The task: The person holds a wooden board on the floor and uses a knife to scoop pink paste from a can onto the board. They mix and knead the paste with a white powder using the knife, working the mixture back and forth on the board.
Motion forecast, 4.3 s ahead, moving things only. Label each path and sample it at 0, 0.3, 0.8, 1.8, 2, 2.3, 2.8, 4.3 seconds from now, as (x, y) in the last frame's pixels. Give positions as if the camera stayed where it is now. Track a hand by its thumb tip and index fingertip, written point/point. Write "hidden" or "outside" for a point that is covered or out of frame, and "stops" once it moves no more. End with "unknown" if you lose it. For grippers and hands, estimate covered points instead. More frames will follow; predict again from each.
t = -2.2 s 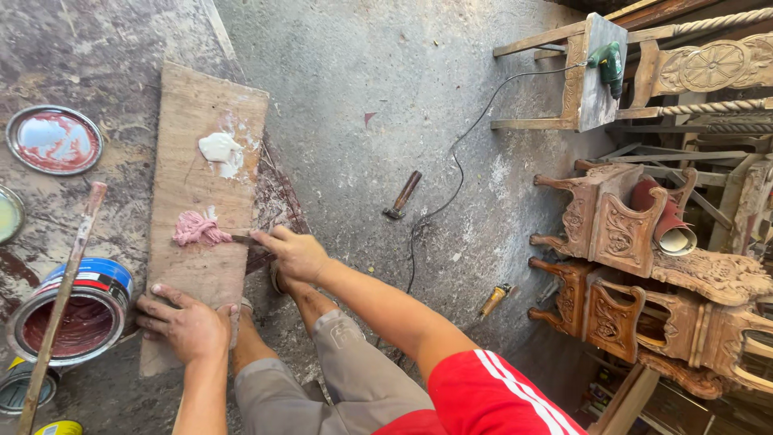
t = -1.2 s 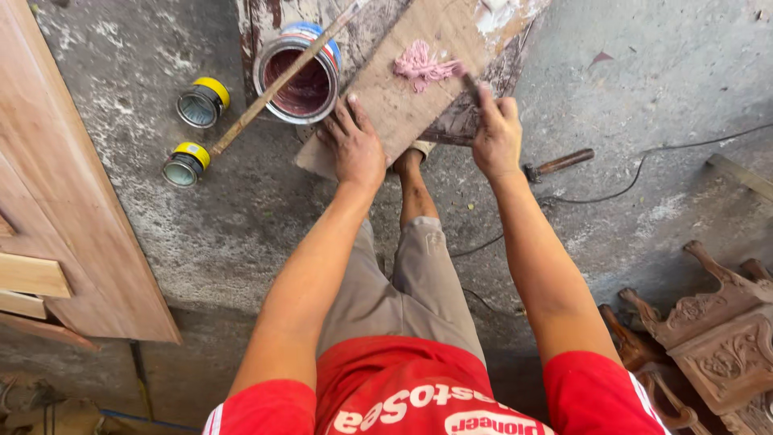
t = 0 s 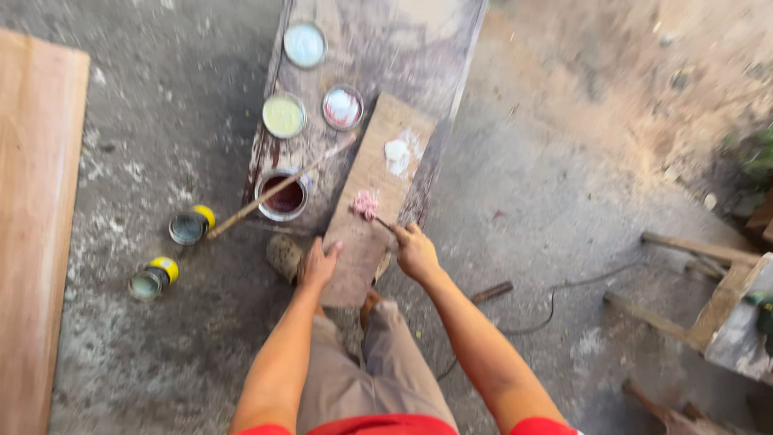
wooden mixing board: (377, 199) (393, 204) (381, 286) (322, 355) (341, 348) (352, 344) (328, 339) (310, 362)
knife: (388, 226) (415, 225) (412, 302) (358, 356) (385, 346) (382, 348) (343, 350) (354, 363)
left hand: (346, 236)/(320, 228) (362, 232)/(343, 226) (320, 300)/(303, 288) (252, 364)/(218, 320) (270, 360)/(230, 316) (280, 362)/(243, 318) (263, 363)/(227, 328) (245, 392)/(199, 358)
right hand: (400, 235)/(389, 216) (425, 241)/(415, 220) (429, 317)/(414, 301) (367, 395)/(357, 361) (387, 387)/(372, 358) (398, 375)/(384, 346) (380, 376)/(364, 345) (378, 399)/(346, 380)

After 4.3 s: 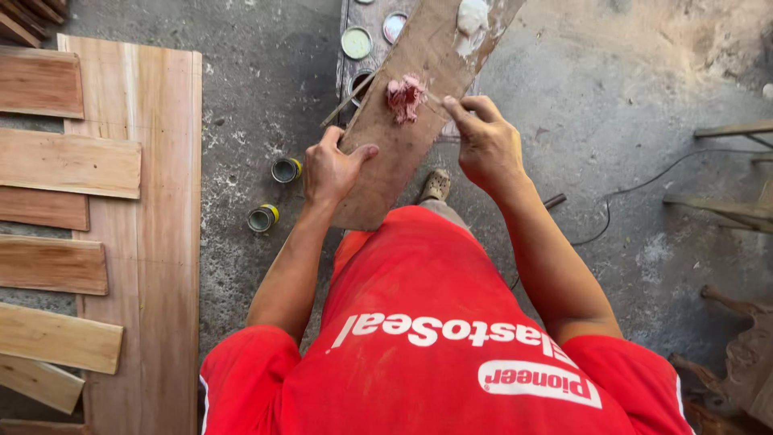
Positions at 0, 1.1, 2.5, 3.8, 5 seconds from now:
wooden mixing board: (417, 97) (391, 78) (413, 78) (413, 81) (408, 96)
knife: (442, 104) (417, 103) (417, 127) (434, 100) (431, 118)
left hand: (376, 149)/(344, 139) (360, 142)/(327, 133) (370, 140)/(341, 128) (368, 143)/(339, 131) (369, 151)/(337, 136)
right hand: (460, 136)/(439, 113) (440, 119)/(415, 97) (453, 143)/(428, 117) (449, 142)/(431, 109) (445, 135)/(424, 118)

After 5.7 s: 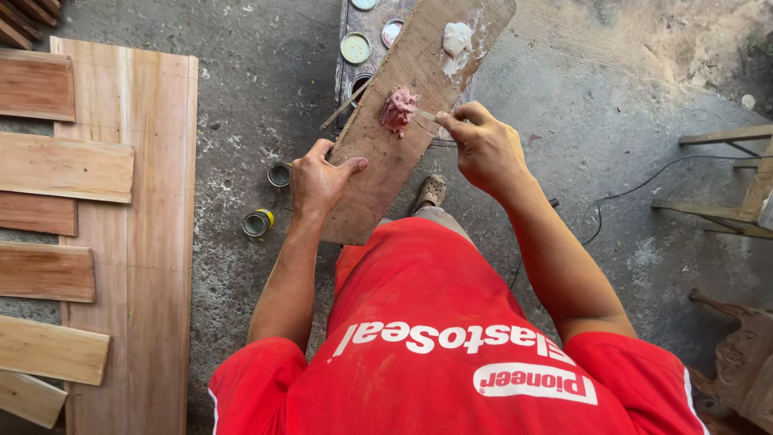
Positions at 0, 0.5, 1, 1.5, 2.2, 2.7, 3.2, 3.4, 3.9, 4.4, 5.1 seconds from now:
wooden mixing board: (405, 106) (415, 108) (417, 108) (413, 106) (402, 97) (407, 78) (449, 93) (467, 113) (555, 193) (580, 213) (616, 347)
knife: (431, 117) (445, 111) (456, 113) (446, 106) (419, 118) (443, 138) (469, 126) (490, 143) (564, 220) (574, 329) (549, 407)
left hand: (367, 163)/(336, 152) (375, 163)/(345, 151) (372, 163)/(345, 152) (368, 162)/(343, 148) (365, 157)/(339, 147) (368, 148)/(337, 136) (402, 150)/(373, 131) (416, 160)/(387, 140) (513, 198)/(494, 177) (552, 197)/(542, 171) (617, 313)/(609, 294)
right hand: (453, 146)/(429, 129) (471, 148)/(446, 123) (465, 133)/(447, 118) (462, 136)/(446, 117) (458, 134)/(436, 119) (455, 147)/(440, 128) (483, 165)/(473, 128) (499, 176)/(497, 146) (560, 250)/(578, 222) (556, 335)/(569, 330) (530, 411)/(535, 412)

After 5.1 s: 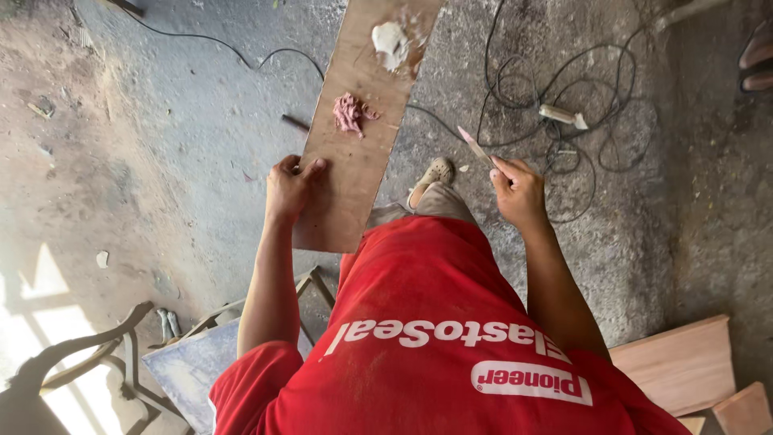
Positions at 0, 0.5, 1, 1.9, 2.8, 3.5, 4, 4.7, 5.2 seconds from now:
wooden mixing board: (362, 109) outside outside outside outside outside outside hidden hidden
knife: (479, 151) outside outside outside outside outside outside hidden hidden
left hand: (322, 162)/(311, 165) outside outside outside outside outside outside unknown
right hand: (494, 182)/(494, 167) outside outside outside outside outside outside unknown

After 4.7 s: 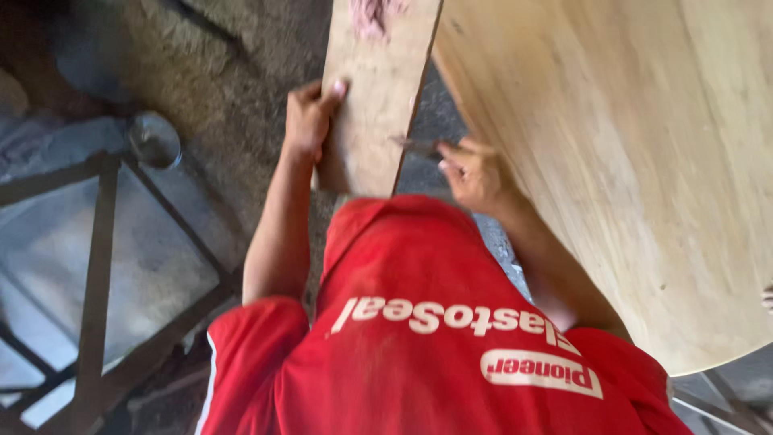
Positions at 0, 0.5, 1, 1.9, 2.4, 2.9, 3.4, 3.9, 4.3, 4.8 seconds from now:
wooden mixing board: (377, 60) outside outside outside outside outside outside outside outside outside
knife: (420, 147) outside outside outside outside outside outside outside outside outside
left hand: (345, 79)/(345, 86) outside outside outside outside outside outside outside outside outside
right hand: (454, 168)/(450, 148) outside outside outside outside outside outside outside outside outside

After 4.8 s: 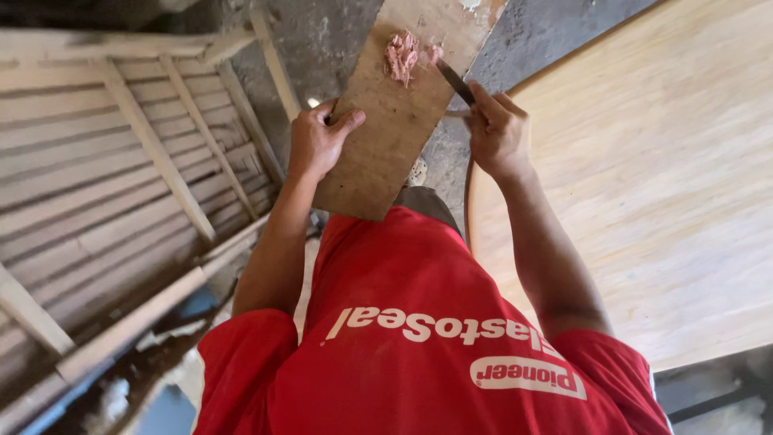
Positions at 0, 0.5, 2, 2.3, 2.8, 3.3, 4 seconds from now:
wooden mixing board: (405, 75) outside outside outside outside outside outside
knife: (455, 82) outside outside outside outside outside outside
left hand: (362, 116)/(349, 107) outside outside outside outside outside outside
right hand: (466, 104)/(459, 79) outside outside outside outside outside outside

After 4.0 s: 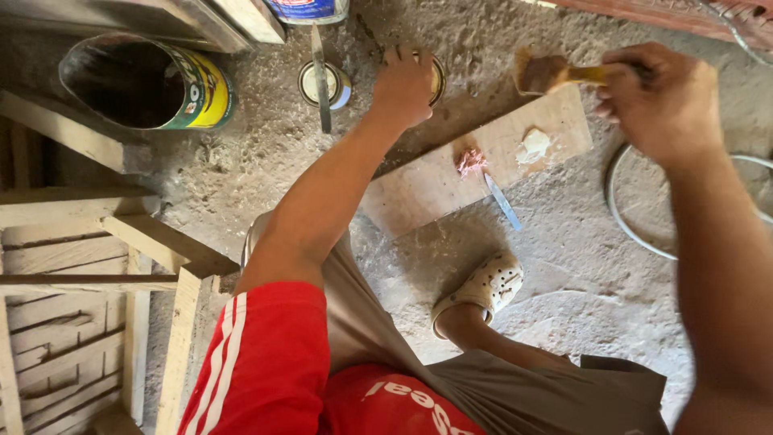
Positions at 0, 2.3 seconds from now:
yellow-handled paintbrush: (574, 74) (499, 168)
right hand: (616, 82)/(609, 78) (535, 168)/(532, 164)

